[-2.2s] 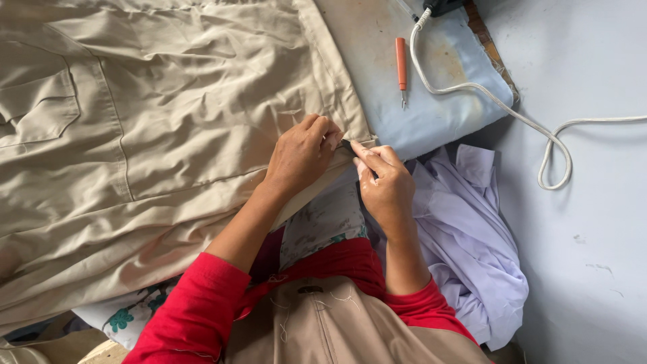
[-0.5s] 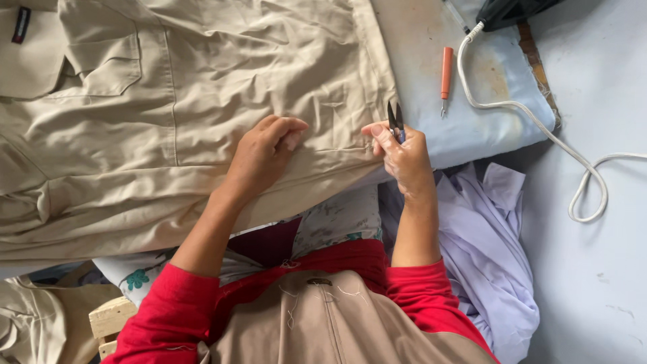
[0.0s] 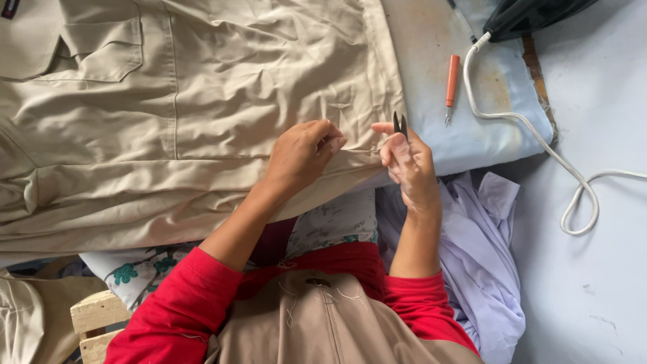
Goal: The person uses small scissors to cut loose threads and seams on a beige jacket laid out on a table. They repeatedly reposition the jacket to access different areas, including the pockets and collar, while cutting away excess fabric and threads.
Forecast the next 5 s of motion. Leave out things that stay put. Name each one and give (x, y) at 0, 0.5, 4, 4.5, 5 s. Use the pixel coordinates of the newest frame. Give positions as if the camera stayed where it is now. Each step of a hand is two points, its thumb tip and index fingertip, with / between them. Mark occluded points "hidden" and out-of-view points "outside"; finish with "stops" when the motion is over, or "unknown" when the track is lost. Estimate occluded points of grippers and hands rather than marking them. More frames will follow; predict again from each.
beige garment with flap pocket: (182, 121) (185, 122) (136, 156) (144, 156) (159, 151)
small black thread snips: (400, 128) (365, 160) (443, 79) (336, 96) (331, 100)
right hand: (393, 132)/(376, 127) (361, 166)/(357, 146) (432, 72)/(416, 62) (330, 95)/(332, 85) (327, 100)/(327, 90)

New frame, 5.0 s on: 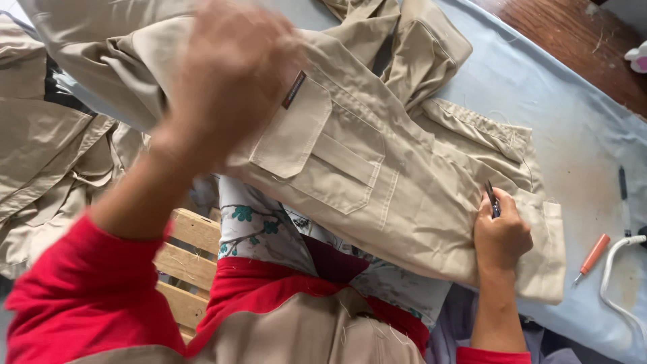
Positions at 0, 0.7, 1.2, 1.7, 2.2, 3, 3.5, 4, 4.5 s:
beige garment with flap pocket: (349, 152) (342, 142) (377, 148) (399, 142) (407, 142) (401, 140) (424, 143) (415, 140) (407, 137)
small black thread snips: (492, 200) (546, 230) (572, 241) (570, 242) (569, 217) (558, 210) (586, 222) (573, 210) (563, 207)
left hand: (290, 36)/(282, 53) (299, 98)/(292, 65) (493, 178)/(497, 180) (553, 199)/(554, 193) (568, 193)/(560, 190) (568, 194)/(559, 191) (590, 165)/(573, 175) (505, 117)/(517, 109) (519, 102)/(510, 105)
right hand: (489, 199)/(495, 192) (544, 227)/(548, 218) (569, 235)/(564, 231) (565, 233)/(559, 229) (561, 220)/(584, 209) (555, 221)/(564, 205) (569, 212)/(581, 207) (569, 211)/(568, 209) (556, 221)/(565, 209)

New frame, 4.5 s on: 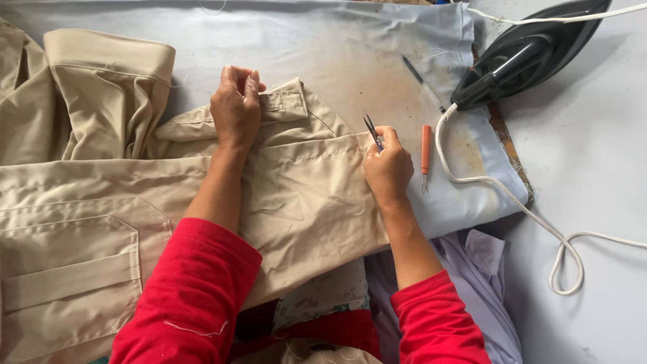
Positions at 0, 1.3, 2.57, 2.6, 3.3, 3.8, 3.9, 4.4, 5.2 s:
beige garment with flap pocket: (157, 192) (138, 193) (128, 203) (130, 203) (78, 233) (69, 237) (63, 239) (74, 216) (68, 218)
small black thread snips: (374, 134) (356, 151) (358, 151) (358, 151) (364, 148) (368, 145) (364, 145) (62, 255) (86, 244)
left hand: (254, 74)/(251, 81) (301, 196)/(297, 163) (115, 201)/(114, 196) (109, 199)/(108, 194) outside outside outside outside outside
right hand: (378, 150)/(377, 134) (357, 163)/(355, 152) (355, 153)/(356, 152) (354, 153)/(356, 151) (359, 151)/(358, 145) (365, 148)/(364, 144) (358, 149)/(358, 147) (40, 261)/(29, 256) (68, 253)/(63, 248)

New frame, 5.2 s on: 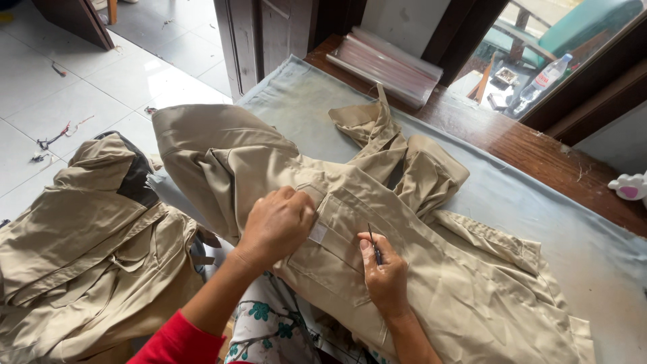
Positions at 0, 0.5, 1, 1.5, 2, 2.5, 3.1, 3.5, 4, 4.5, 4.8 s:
small black thread snips: (375, 247) (368, 246) (330, 237) (329, 239) (327, 235) (339, 240) (342, 245) (317, 243) (306, 236) (359, 265) (353, 274)
left hand: (308, 204)/(309, 212) (317, 204)/(314, 215) (314, 207)/(312, 224) (314, 207)/(312, 221) (312, 207)/(312, 221) (307, 213)/(307, 218) (283, 229)/(278, 240) (282, 232)/(281, 240) (283, 234)/(284, 240) (306, 274)/(307, 265) (301, 263)/(297, 262)
right hand: (365, 244)/(360, 239) (358, 247)/(359, 230) (330, 247)/(327, 224) (328, 245)/(326, 224) (326, 242)/(322, 221) (336, 246)/(332, 227) (340, 255)/(341, 231) (320, 256)/(320, 232) (318, 246)/(300, 228) (354, 273)/(357, 247) (349, 284)/(352, 256)

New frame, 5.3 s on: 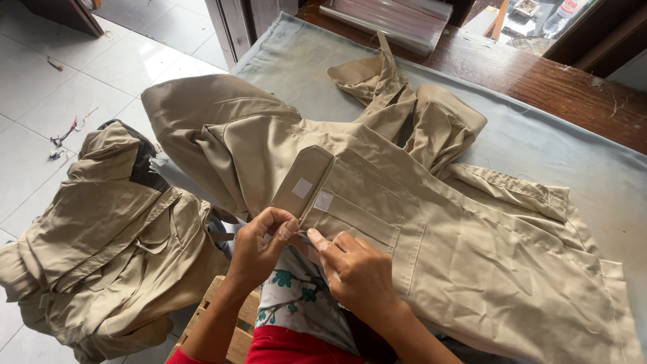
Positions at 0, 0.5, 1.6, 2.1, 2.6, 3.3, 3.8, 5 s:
small black thread snips: (308, 238) (364, 236) (381, 264) (386, 267) (383, 269) (382, 269) (370, 272) (392, 251)
left hand: (295, 223)/(294, 229) (316, 246)/(317, 249) (345, 288)/(343, 294) (352, 282)/(352, 263) (340, 273)/(337, 277) (353, 276)/(353, 270) (336, 268)/(335, 269) (310, 198)/(317, 193)
right hand: (325, 248)/(310, 232) (360, 246)/(356, 221) (383, 276)/(380, 249) (387, 277)/(384, 253) (385, 278)/(380, 254) (385, 278)/(380, 256) (376, 283)/(369, 260) (388, 263)/(381, 237)

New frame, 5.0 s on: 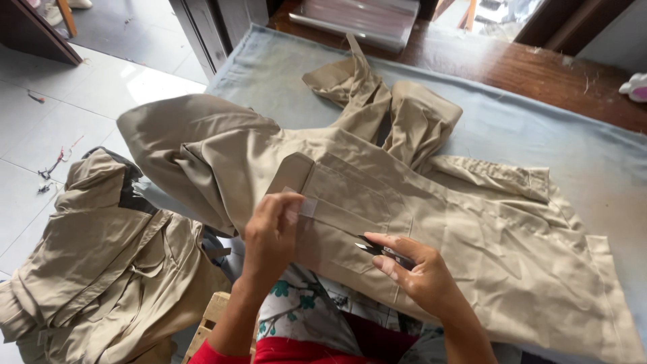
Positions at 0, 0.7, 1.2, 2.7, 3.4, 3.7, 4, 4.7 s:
small black thread snips: (379, 250) (332, 221) (315, 210) (358, 204) (331, 180) (316, 196) (314, 201) (320, 204)
left hand: (292, 206)/(299, 201) (297, 206)/(297, 209) (301, 206)/(299, 209) (313, 164)/(306, 168) (305, 160)/(301, 163) (293, 163)/(300, 170) (285, 156)/(294, 165) (294, 196)/(291, 195)
right hand: (376, 262)/(367, 237) (334, 233)/(327, 209) (325, 219)/(317, 210) (348, 209)/(345, 190) (331, 188)/(324, 173) (322, 205)/(312, 188) (319, 211)/(311, 194) (321, 215)/(313, 196)

